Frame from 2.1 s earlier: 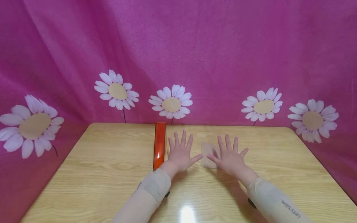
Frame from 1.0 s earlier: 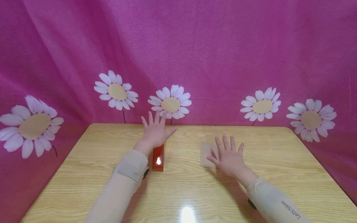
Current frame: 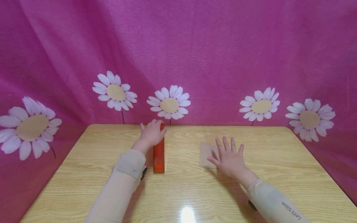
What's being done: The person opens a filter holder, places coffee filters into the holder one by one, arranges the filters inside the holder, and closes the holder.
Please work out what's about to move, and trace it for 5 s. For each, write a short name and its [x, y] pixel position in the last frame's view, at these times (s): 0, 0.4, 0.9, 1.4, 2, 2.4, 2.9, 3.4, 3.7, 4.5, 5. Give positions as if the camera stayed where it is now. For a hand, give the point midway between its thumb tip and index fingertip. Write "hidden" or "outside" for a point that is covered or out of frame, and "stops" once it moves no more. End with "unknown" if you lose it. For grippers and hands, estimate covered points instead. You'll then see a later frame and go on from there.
orange filter holder with hinged lid: [159, 151] [163, 153] [166, 156] [172, 159] [176, 161] [177, 161] [178, 160] [177, 159] [177, 159] [177, 167] [177, 165]
left hand: [168, 126] [169, 129] [172, 133] [174, 139] [178, 139] [179, 140] [180, 142] [178, 149] [175, 156] [176, 158] [177, 159]

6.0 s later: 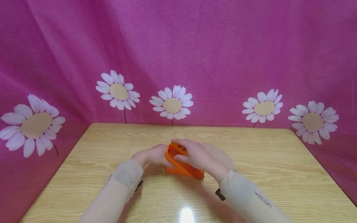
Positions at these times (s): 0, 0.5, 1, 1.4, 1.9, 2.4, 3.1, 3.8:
right hand: [176, 147] [181, 145] [183, 145] [185, 145] [189, 144] [199, 145] [210, 148] [221, 157]

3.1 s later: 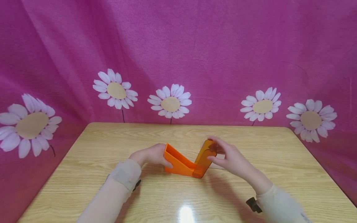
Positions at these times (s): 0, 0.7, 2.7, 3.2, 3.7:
brown paper coffee filter: [218, 157] [218, 157] hidden hidden [215, 148]
right hand: [208, 147] [219, 156] unknown

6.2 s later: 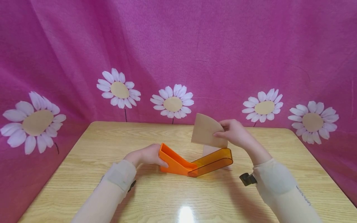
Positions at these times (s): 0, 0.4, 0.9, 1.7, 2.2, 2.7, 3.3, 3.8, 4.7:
brown paper coffee filter: [209, 131] [203, 132] [194, 136] [186, 146] [183, 150] [181, 152] [179, 154] stops
right hand: [214, 132] [212, 135] [204, 139] [196, 147] [194, 150] [193, 152] [191, 154] [189, 156] [187, 152]

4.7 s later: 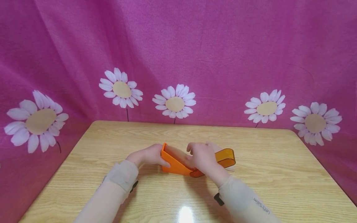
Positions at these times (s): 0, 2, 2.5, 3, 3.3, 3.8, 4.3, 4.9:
brown paper coffee filter: [216, 149] hidden [215, 150] [215, 150] [215, 150] [216, 149] [218, 147] [220, 143]

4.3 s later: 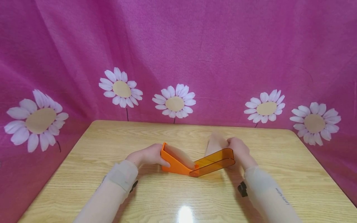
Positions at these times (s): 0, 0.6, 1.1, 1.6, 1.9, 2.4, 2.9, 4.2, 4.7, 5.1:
brown paper coffee filter: [218, 146] [220, 143] [224, 142] [225, 139] [225, 135] [222, 133] [218, 130] [200, 133] [194, 137] [191, 139]
right hand: [226, 147] [227, 141] [229, 137] [230, 136] [231, 132] [228, 130] [224, 128] [207, 132] [202, 136] [199, 138]

